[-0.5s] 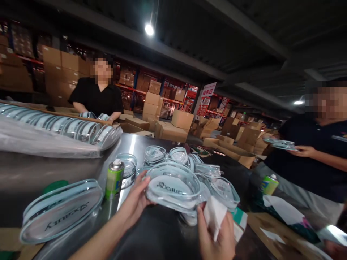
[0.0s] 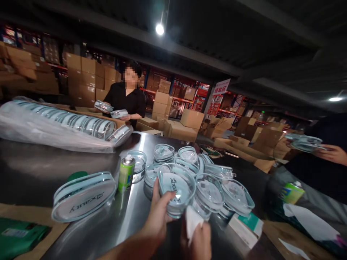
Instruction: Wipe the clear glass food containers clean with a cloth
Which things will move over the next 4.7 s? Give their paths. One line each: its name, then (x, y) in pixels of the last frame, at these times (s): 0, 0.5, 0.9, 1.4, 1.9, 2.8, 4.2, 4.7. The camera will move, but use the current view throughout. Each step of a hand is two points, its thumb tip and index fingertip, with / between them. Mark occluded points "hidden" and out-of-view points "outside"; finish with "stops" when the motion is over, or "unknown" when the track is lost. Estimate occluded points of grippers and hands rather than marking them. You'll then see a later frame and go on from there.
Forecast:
clear oval container with pale blue trim: (177, 188) (172, 220) (166, 252) (168, 248) (171, 245) (170, 243) (177, 250) (179, 256)
white cloth: (216, 207) (208, 200) (196, 212) (189, 223) (176, 247) (169, 253) outside outside
left hand: (175, 192)/(162, 178) (151, 225)/(167, 196) (155, 242)/(160, 218) outside/(162, 214) outside/(172, 217) outside/(169, 215) outside/(171, 228) outside/(173, 230)

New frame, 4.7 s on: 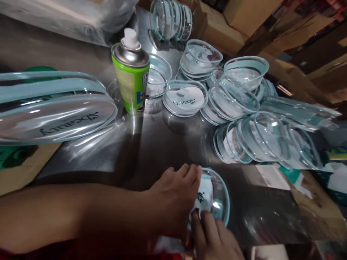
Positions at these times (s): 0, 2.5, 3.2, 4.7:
clear oval container with pale blue trim: (209, 199) (181, 174) (217, 139) (203, 113)
white cloth: (196, 212) (243, 196) hidden hidden
left hand: (196, 235)/(202, 170) (191, 173)/(201, 156) unknown
right hand: (202, 213)/(193, 199) (237, 191)/(230, 182) unknown

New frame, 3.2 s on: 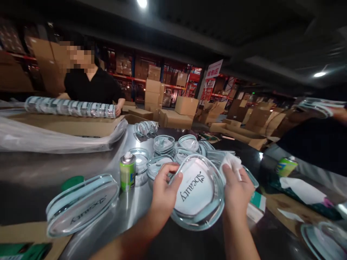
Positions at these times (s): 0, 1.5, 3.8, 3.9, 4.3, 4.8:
clear oval container with pale blue trim: (197, 192) (176, 174) (253, 152) stops
white cloth: (231, 165) (205, 162) (190, 181) (190, 180) (198, 179) (185, 172)
left hand: (182, 171)/(181, 171) (185, 172)/(169, 153) unknown
right hand: (224, 163)/(227, 161) (189, 167)/(193, 152) (195, 170)/(190, 167) (194, 167)/(190, 166) (194, 161)/(194, 169) (195, 163)/(185, 162)

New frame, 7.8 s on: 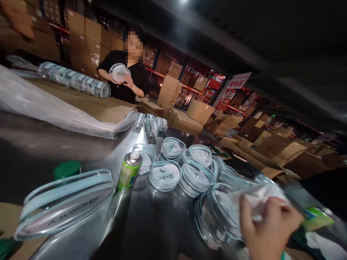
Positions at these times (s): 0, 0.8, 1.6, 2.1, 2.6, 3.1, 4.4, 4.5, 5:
white cloth: (259, 200) (201, 229) (217, 232) (196, 215) (192, 215) (200, 241) (190, 215) (180, 217) (208, 213)
left hand: outside/(219, 253) (199, 214)/(196, 222) unknown
right hand: (244, 196)/(257, 201) (208, 231)/(204, 228) (238, 240)/(233, 227) (210, 227)/(204, 221) (199, 232)/(206, 220) (207, 226)/(204, 226) (204, 221)/(200, 218) (197, 223)/(199, 221) (252, 245)/(256, 247)

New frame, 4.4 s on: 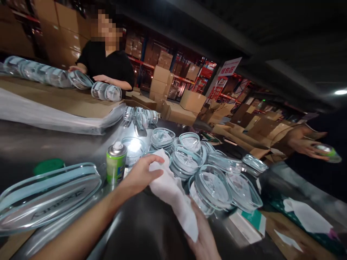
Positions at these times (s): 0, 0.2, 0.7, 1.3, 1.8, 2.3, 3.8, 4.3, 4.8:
white cloth: (173, 194) (164, 196) (187, 189) (191, 200) (184, 194) (169, 196) (166, 218) (151, 227) (157, 220)
left hand: (164, 170)/(166, 163) (159, 167)/(162, 157) (169, 177)/(174, 157) (165, 168)/(174, 161) (168, 162)/(166, 171) (162, 161)/(161, 164) (166, 183)/(169, 190) (164, 197)/(165, 202) (170, 178)/(169, 182)
right hand: (187, 197)/(187, 195) (182, 200)/(185, 198) (226, 210)/(231, 211) (227, 210)/(234, 202) (217, 205)/(219, 202) (210, 199)/(211, 190) (168, 198)/(172, 195) (164, 218)/(171, 232) (176, 202)/(167, 205)

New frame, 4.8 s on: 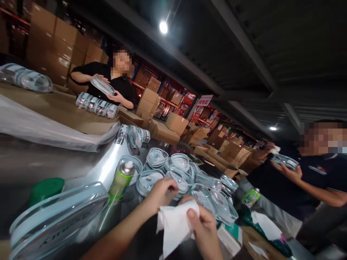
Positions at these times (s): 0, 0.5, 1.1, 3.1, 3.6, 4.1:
white cloth: (176, 225) (185, 218) (185, 198) (192, 214) (197, 214) (190, 218)
clear oval container with pale blue trim: (150, 182) (150, 182) (150, 182) (150, 182) (150, 185) (165, 239)
left hand: (178, 192)/(176, 196) (185, 200)/(179, 203) (183, 199)/(186, 204) (192, 231)/(182, 224) (155, 196)/(159, 189) (161, 254)/(162, 207)
right hand: (190, 208)/(181, 213) (193, 203)/(189, 209) (188, 200)/(183, 198) (198, 213)/(191, 218) (203, 214)/(199, 227) (192, 215)/(184, 222)

